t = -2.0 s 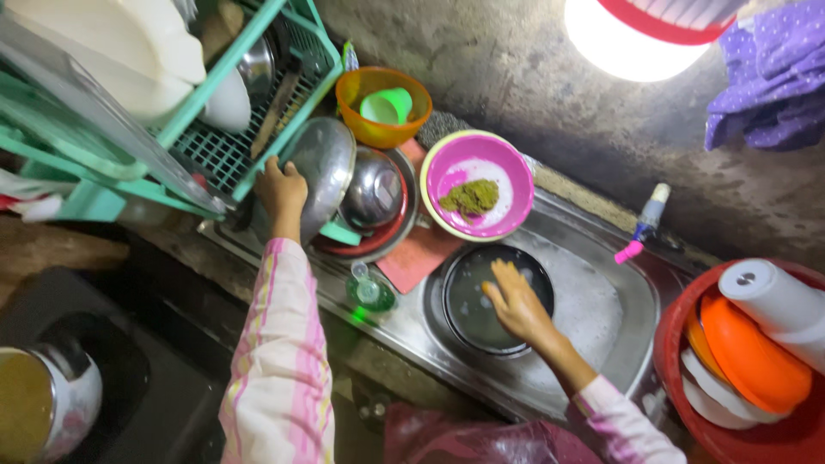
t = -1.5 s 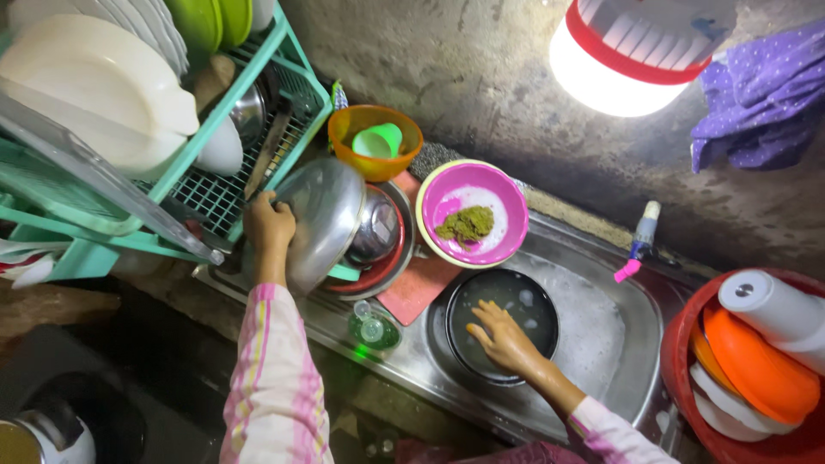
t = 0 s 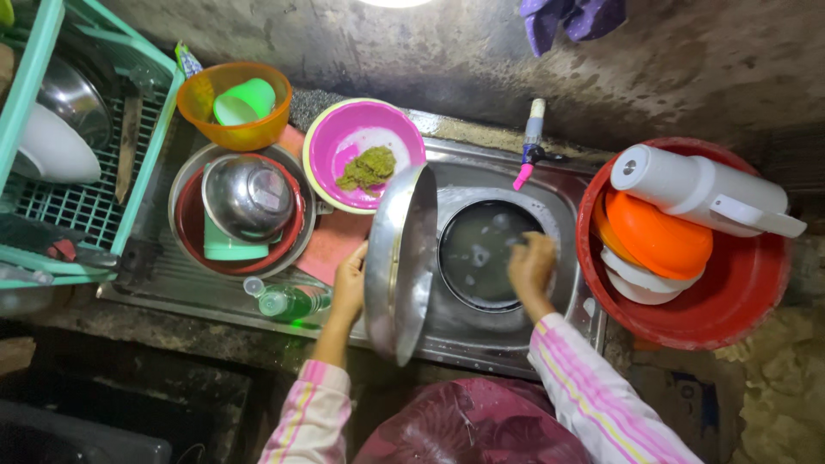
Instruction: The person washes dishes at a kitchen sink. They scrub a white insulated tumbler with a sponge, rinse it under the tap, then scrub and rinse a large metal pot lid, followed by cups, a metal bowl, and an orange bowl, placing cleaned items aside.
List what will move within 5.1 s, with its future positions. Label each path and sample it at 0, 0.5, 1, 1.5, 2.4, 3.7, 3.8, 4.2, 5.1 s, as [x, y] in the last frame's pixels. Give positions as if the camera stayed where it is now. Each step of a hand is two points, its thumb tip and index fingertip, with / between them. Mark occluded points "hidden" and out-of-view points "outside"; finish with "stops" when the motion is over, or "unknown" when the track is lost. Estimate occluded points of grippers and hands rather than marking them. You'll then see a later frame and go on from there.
large metal pot lid: [401, 264] [395, 256] [394, 276] [348, 276] [414, 218] [442, 219] [428, 217] [441, 214] [416, 198]
yellow-green sponge: [367, 169] [367, 169] [367, 169] [360, 172] [453, 170] [360, 189] [402, 152] [358, 196] [397, 234]
left hand: [381, 260]/[386, 246] [366, 274]/[344, 231] [369, 270]/[350, 226] [315, 286]/[297, 233] [342, 243]/[351, 224] [356, 240]/[371, 226] [344, 244]/[360, 228] [356, 237]/[370, 222] [345, 230]/[356, 216]
right hand: [510, 248]/[520, 238] [441, 270]/[445, 255] [427, 257]/[417, 262] [370, 172]/[362, 160] [438, 200]/[437, 191] [369, 226]/[360, 196] [394, 181]/[392, 151] [369, 231]/[360, 199] [394, 259]/[387, 230]

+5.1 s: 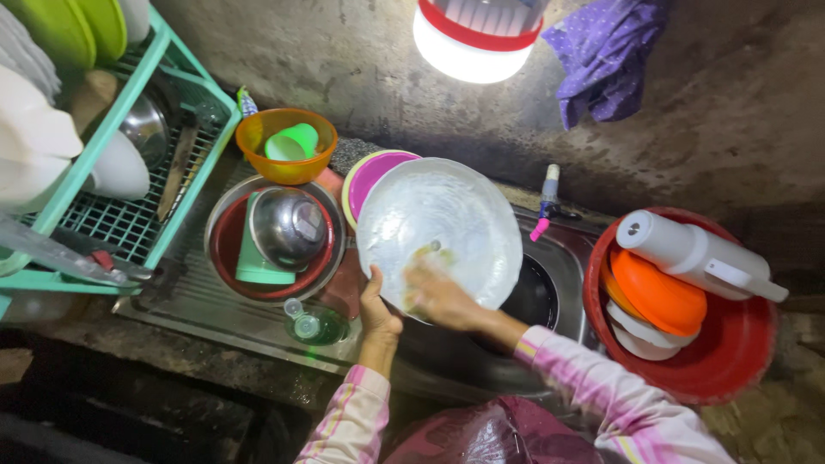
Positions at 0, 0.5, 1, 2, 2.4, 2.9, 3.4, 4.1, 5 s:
large metal pot lid: [438, 242] [446, 267] [420, 271] [416, 305] [383, 224] [399, 205] [328, 242] [326, 222] [342, 213]
yellow-green sponge: [423, 273] [487, 255] [439, 239] [435, 236] [461, 296] [503, 254] [438, 206] [343, 382] [343, 382]
pink bowl nested in a pale yellow bowl: [379, 182] [379, 182] [379, 182] [379, 182] [379, 182] [379, 182] [379, 182] [428, 291] [365, 365]
left hand: [371, 266]/[380, 254] [421, 306]/[410, 267] [398, 268]/[408, 268] [390, 279]/[402, 269] [309, 250]/[324, 229] [329, 280]/[331, 255] [286, 311]/[251, 268] [285, 315]/[260, 273] [313, 303]/[278, 264]
right hand: [415, 297]/[410, 270] [501, 268]/[464, 242] [427, 244]/[422, 221] [423, 240]/[414, 230] [469, 239]/[435, 248] [487, 261]/[479, 253] [436, 210]/[432, 198] [469, 273]/[468, 260] [402, 302]/[405, 280]

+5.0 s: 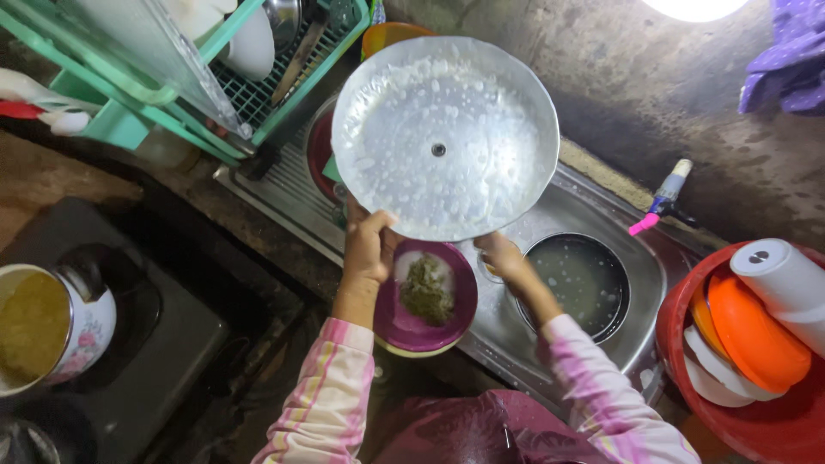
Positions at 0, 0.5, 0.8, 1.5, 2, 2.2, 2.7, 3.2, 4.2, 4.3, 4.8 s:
large metal pot lid: [443, 142] [539, 189] [537, 229] [527, 222] [533, 209] [524, 208] [491, 201] [476, 214] [519, 203] [521, 198] [533, 244]
pink bowl nested in a pale yellow bowl: [423, 296] [423, 296] [423, 296] [423, 296] [415, 295] [395, 285] [356, 265] stops
green dish soap bottle: hidden hidden [368, 226] [298, 216] [308, 180] stops
black tap handle: [681, 217] [681, 217] [681, 217] [681, 217] [681, 217] [681, 217] [681, 217] [681, 217] [673, 213] [664, 217] [667, 221]
left hand: [391, 220]/[367, 173] [394, 214]/[368, 186] [373, 211]/[348, 178] [263, 184]/[256, 186] [370, 269]/[350, 258] [352, 267]/[340, 261] [427, 222]/[402, 199] [437, 202]/[450, 167] [521, 206]/[547, 178] [514, 202]/[537, 167] [469, 235]/[470, 205]
right hand: [466, 252]/[473, 233] [577, 254]/[572, 243] [580, 280]/[576, 268] [567, 276]/[564, 264] [567, 268]/[563, 259] [561, 268]/[558, 254] [526, 258]/[523, 251] [564, 262]/[551, 260] [654, 213]/[673, 204] [654, 218]/[666, 219] [632, 245]/[665, 237]

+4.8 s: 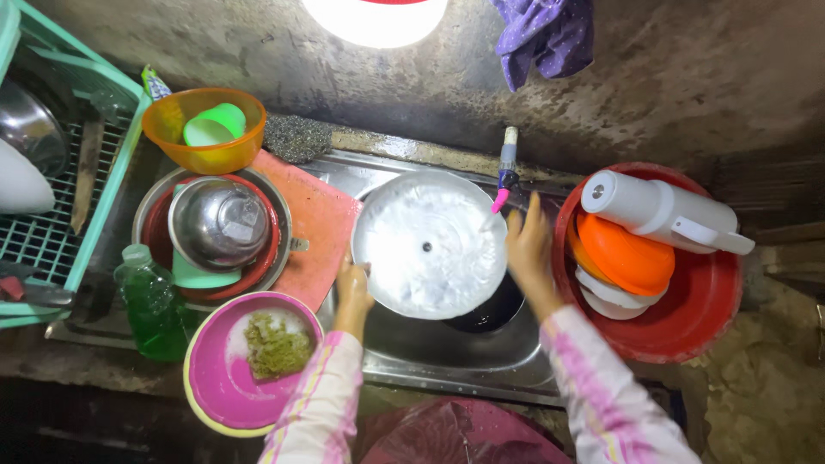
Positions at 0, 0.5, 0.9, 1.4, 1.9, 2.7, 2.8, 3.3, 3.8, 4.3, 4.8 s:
large metal pot lid: [429, 245] [467, 254] [478, 261] [465, 260] [456, 257] [450, 256] [447, 256] [453, 258] [443, 262] [453, 269] [445, 266]
left hand: [367, 263]/[356, 234] [393, 250]/[389, 231] [401, 245]/[401, 232] [394, 257]/[391, 241] [386, 257]/[383, 239] [380, 255]/[377, 237] [379, 255]/[375, 236] [383, 257]/[379, 242] [381, 256]/[379, 236] [386, 253]/[387, 238] [381, 257]/[380, 244]
right hand: [506, 216]/[529, 197] [416, 264]/[420, 231] [428, 248]/[433, 223] [428, 268]/[421, 254] [525, 197]/[521, 190] [495, 228]/[494, 221] [476, 242]/[481, 225] [481, 213]/[494, 200] [508, 206]/[519, 208] [414, 257]/[424, 230] [438, 238]/[447, 213]

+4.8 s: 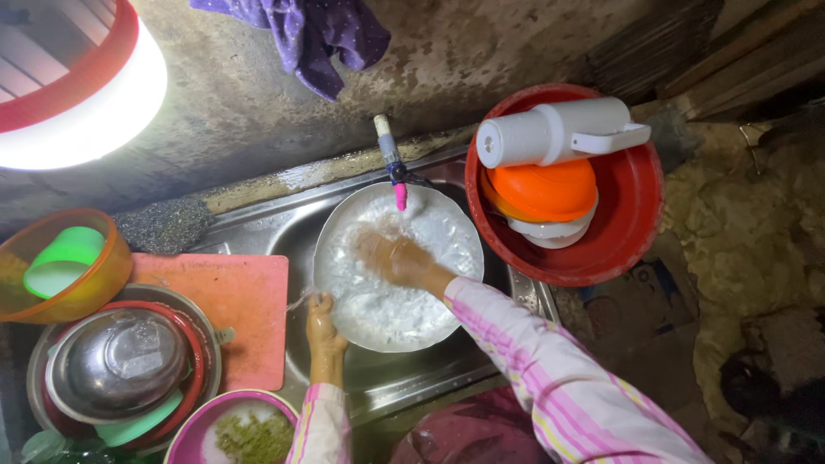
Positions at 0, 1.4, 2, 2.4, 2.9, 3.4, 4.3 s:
large metal pot lid: [397, 267] [388, 276] [369, 261] [370, 258] [388, 238] [390, 274] [382, 266]
left hand: [329, 290]/[323, 277] [397, 221]/[384, 198] [417, 215]/[402, 205] [414, 213]/[401, 207] [445, 244]/[433, 214] [362, 210]/[353, 204] [299, 247]/[302, 254]
right hand: [373, 249]/[370, 219] [461, 244]/[448, 244] [442, 235]/[434, 234] [446, 236]/[437, 234] [471, 235]/[457, 227] [466, 249]/[450, 248] [460, 259]/[441, 254]

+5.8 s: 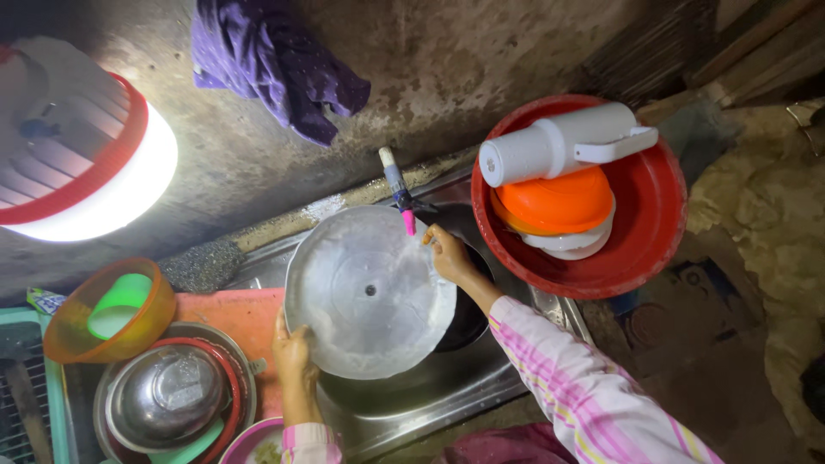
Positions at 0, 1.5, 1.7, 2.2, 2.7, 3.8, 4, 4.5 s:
large metal pot lid: [370, 291] [434, 227] [538, 159] [550, 189] [576, 193] [623, 264] stops
left hand: [314, 327]/[295, 301] [322, 309]/[340, 284] [461, 278]/[446, 233] [534, 247]/[517, 195] [486, 256]/[438, 192] outside [284, 412]/[190, 397] [299, 353]/[231, 342]
right hand: [437, 241]/[430, 236] [550, 204]/[532, 199] [688, 151]/[642, 140] [671, 186]/[664, 176] [577, 195]/[607, 170] outside/[279, 448] [303, 452]/[258, 369] [301, 368]/[281, 313]

